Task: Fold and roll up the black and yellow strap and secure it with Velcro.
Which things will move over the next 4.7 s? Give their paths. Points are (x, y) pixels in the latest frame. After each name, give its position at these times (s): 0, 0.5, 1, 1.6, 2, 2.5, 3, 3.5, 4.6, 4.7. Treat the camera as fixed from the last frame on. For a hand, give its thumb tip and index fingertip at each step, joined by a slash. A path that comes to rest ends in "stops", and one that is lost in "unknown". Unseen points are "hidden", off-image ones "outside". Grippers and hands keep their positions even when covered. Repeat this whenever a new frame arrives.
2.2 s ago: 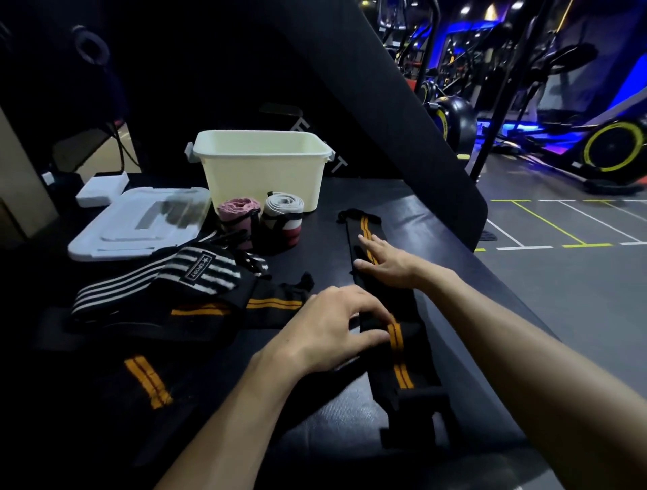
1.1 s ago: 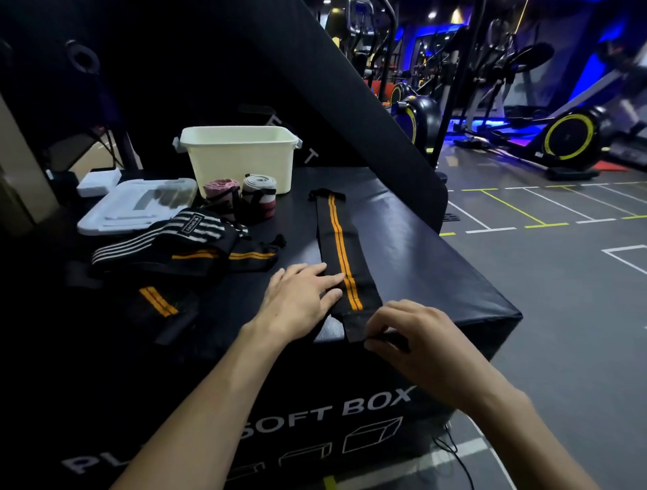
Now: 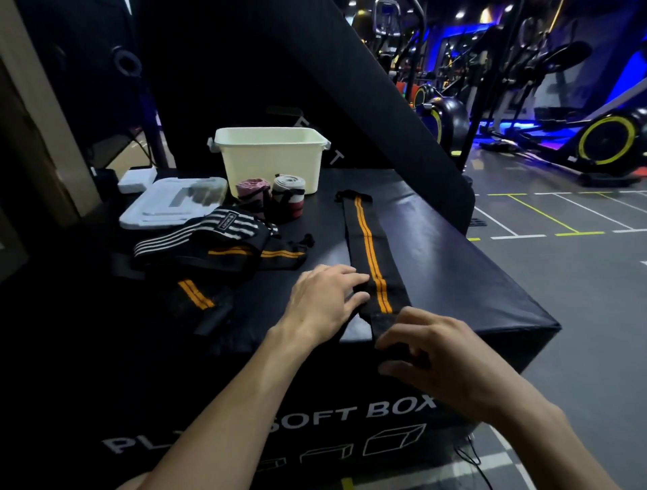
black strap with yellow stripes: (373, 265) (367, 253) (379, 284) stops
black strap with yellow stripes: (228, 257) (240, 255) (263, 246) (244, 224) (239, 235) (275, 233) (326, 201) (344, 212) (386, 235) (383, 230)
black strap with white stripes: (218, 227) (218, 227) (218, 227) (259, 251) (255, 260) (211, 236) stops
left hand: (367, 289)/(369, 271) (226, 271)/(229, 241) (241, 239)/(249, 227) (211, 216)/(221, 214) (214, 224)/(218, 217) (262, 233)/(256, 235) (266, 253)/(260, 255) (276, 251)/(268, 237) (340, 240)/(342, 233) (343, 244)/(348, 234)
right hand: (379, 372)/(379, 352) (357, 301)/(358, 307) (330, 291)/(323, 268) (260, 222)/(249, 224) (228, 212)/(239, 221) (270, 235)/(274, 237) (378, 155)/(374, 163) (404, 167)/(399, 173) (421, 194)/(425, 192) (412, 192)/(414, 190)

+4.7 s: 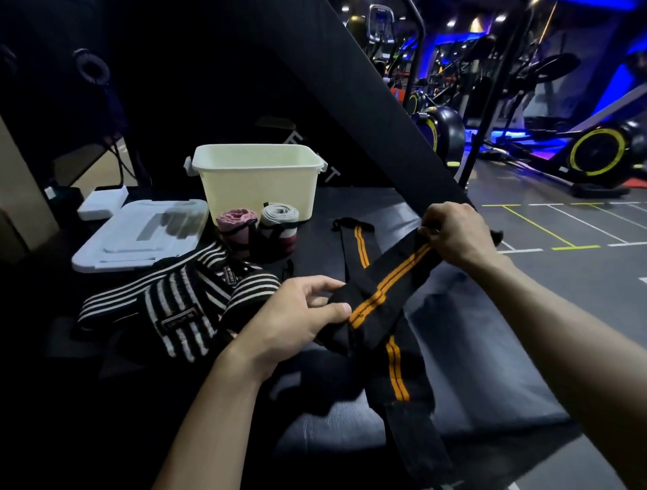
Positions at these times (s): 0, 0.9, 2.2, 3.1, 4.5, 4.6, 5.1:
black strap with yellow stripes: (392, 280) (363, 279) (363, 283) (377, 310) (394, 339) stops
left hand: (346, 312)/(353, 298) (328, 316)/(345, 312) (369, 314)/(373, 318) (371, 349)/(383, 348) (428, 450)/(433, 435) (425, 432)/(435, 418) (426, 421)/(421, 399)
right hand: (424, 231)/(426, 228) (404, 233)/(408, 219) (376, 247)/(380, 251) (393, 383)/(378, 359) (440, 394)/(441, 388) (440, 401)/(433, 389) (450, 410)/(428, 396)

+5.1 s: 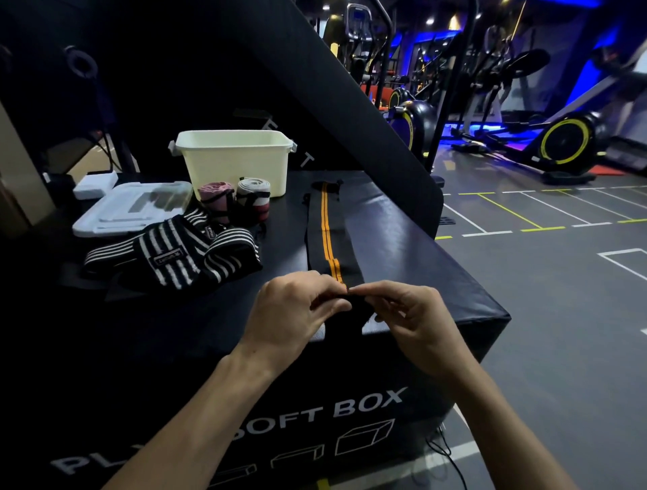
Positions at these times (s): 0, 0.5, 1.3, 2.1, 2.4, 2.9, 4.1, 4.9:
black strap with yellow stripes: (329, 248) (332, 252) (338, 244) (342, 262) (344, 265) (346, 252) (343, 268) (341, 270)
left hand: (350, 304)/(347, 290) (356, 318)/(350, 314) (344, 275)/(350, 261) (352, 246)/(359, 248) (351, 244)/(343, 236) (351, 294)/(350, 293) (356, 357)/(354, 351) (349, 361)/(346, 353)
right hand: (370, 299)/(352, 288) (376, 313)/(374, 307) (370, 333)/(369, 329) (364, 327)/(368, 329) (363, 325)/(367, 327) (365, 326)/(368, 329) (363, 352)/(373, 358) (358, 346)/(369, 359)

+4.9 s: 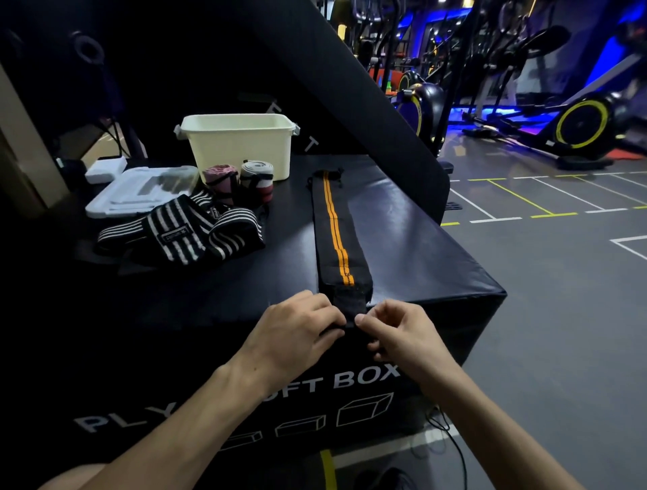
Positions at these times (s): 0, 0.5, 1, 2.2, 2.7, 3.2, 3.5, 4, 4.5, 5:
black strap with yellow stripes: (339, 245) (338, 244) (337, 241) (335, 232) (334, 229) (333, 227) (332, 227) (333, 226) (337, 236) (345, 259)
left hand: (345, 329)/(343, 323) (344, 315)/(341, 314) (341, 321)/(342, 305) (345, 308)/(338, 297) (343, 284)/(340, 290) (341, 275)/(337, 274) (343, 282)/(339, 273) (341, 265)/(334, 274) (343, 271)/(356, 260) (352, 237)/(352, 226)
right hand: (354, 317)/(365, 329) (354, 316)/(364, 322) (355, 310)/(363, 320) (353, 286)/(362, 296) (353, 285)/(353, 284) (346, 290)/(347, 278) (344, 283)/(347, 270) (345, 282)/(348, 269) (350, 287)/(347, 288) (352, 286)/(347, 286)

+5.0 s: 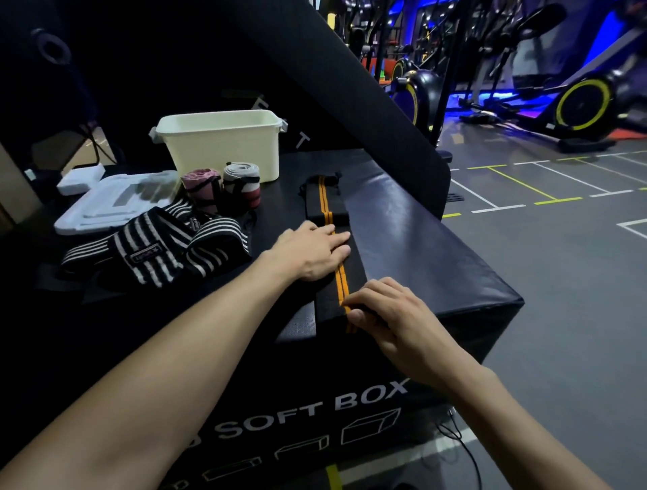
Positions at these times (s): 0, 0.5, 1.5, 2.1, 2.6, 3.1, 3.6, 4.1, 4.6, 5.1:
black strap with yellow stripes: (340, 271) (335, 253) stops
left hand: (347, 244)/(347, 230) (338, 224)/(346, 214) (344, 214)/(350, 213) (346, 213)/(351, 214) (353, 221)/(353, 222) (354, 226)/(351, 222) (355, 225)/(351, 220) (359, 226)/(350, 220) (352, 240)/(355, 223) (351, 235)/(355, 223)
right hand: (348, 307)/(342, 304) (344, 297)/(342, 301) (332, 278)/(349, 296) (325, 284)/(341, 285) (332, 300)/(333, 277) (331, 284)/(337, 282) (327, 263)/(331, 271) (334, 301)/(332, 277) (337, 288)/(330, 260) (330, 281)/(328, 260)

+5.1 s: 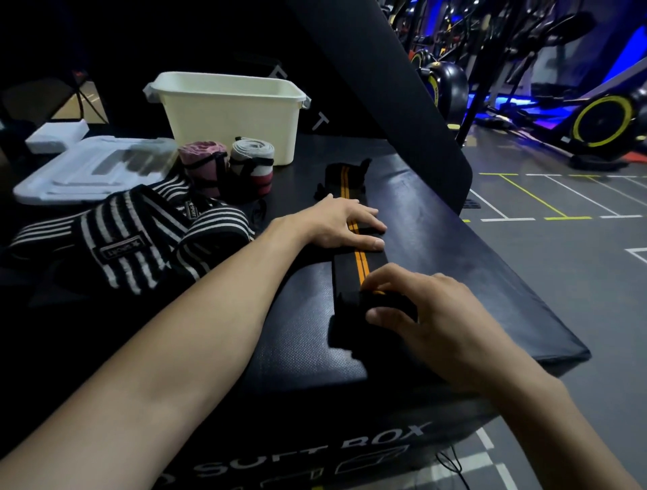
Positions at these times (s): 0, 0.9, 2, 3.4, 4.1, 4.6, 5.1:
black strap with yellow stripes: (360, 263) (358, 260) (357, 265) (352, 257) (350, 265) (346, 262) (346, 267)
left hand: (381, 245)/(384, 230) (381, 237)/(366, 222) (379, 245)/(375, 234) (367, 223)/(354, 218) (374, 236)/(358, 230) stops
right hand: (364, 310)/(364, 284) (369, 281)/(375, 282) (371, 318)/(360, 284) (358, 318)/(355, 274) (356, 298)/(357, 273) (359, 269)/(357, 257) (354, 307)/(347, 245)

